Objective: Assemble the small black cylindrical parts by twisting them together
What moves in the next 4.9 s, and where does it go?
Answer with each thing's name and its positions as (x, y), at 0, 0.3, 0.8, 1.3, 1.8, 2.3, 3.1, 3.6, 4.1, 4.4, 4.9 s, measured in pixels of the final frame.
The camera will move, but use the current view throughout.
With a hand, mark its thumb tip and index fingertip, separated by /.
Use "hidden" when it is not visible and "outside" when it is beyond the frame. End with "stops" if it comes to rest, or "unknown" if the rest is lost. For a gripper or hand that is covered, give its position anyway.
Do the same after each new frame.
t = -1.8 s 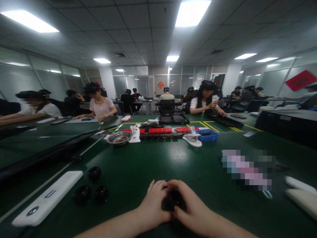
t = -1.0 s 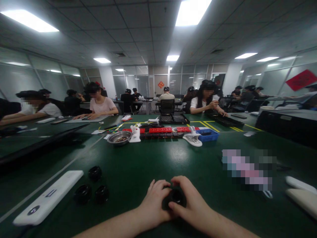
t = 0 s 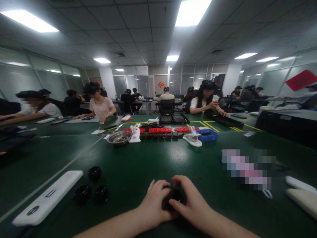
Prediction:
right hand: (176, 202)/(171, 182) (179, 207)/(168, 186) (180, 208)/(168, 186) (179, 207)/(169, 187) (177, 207)/(168, 183) (176, 204)/(170, 184) stops

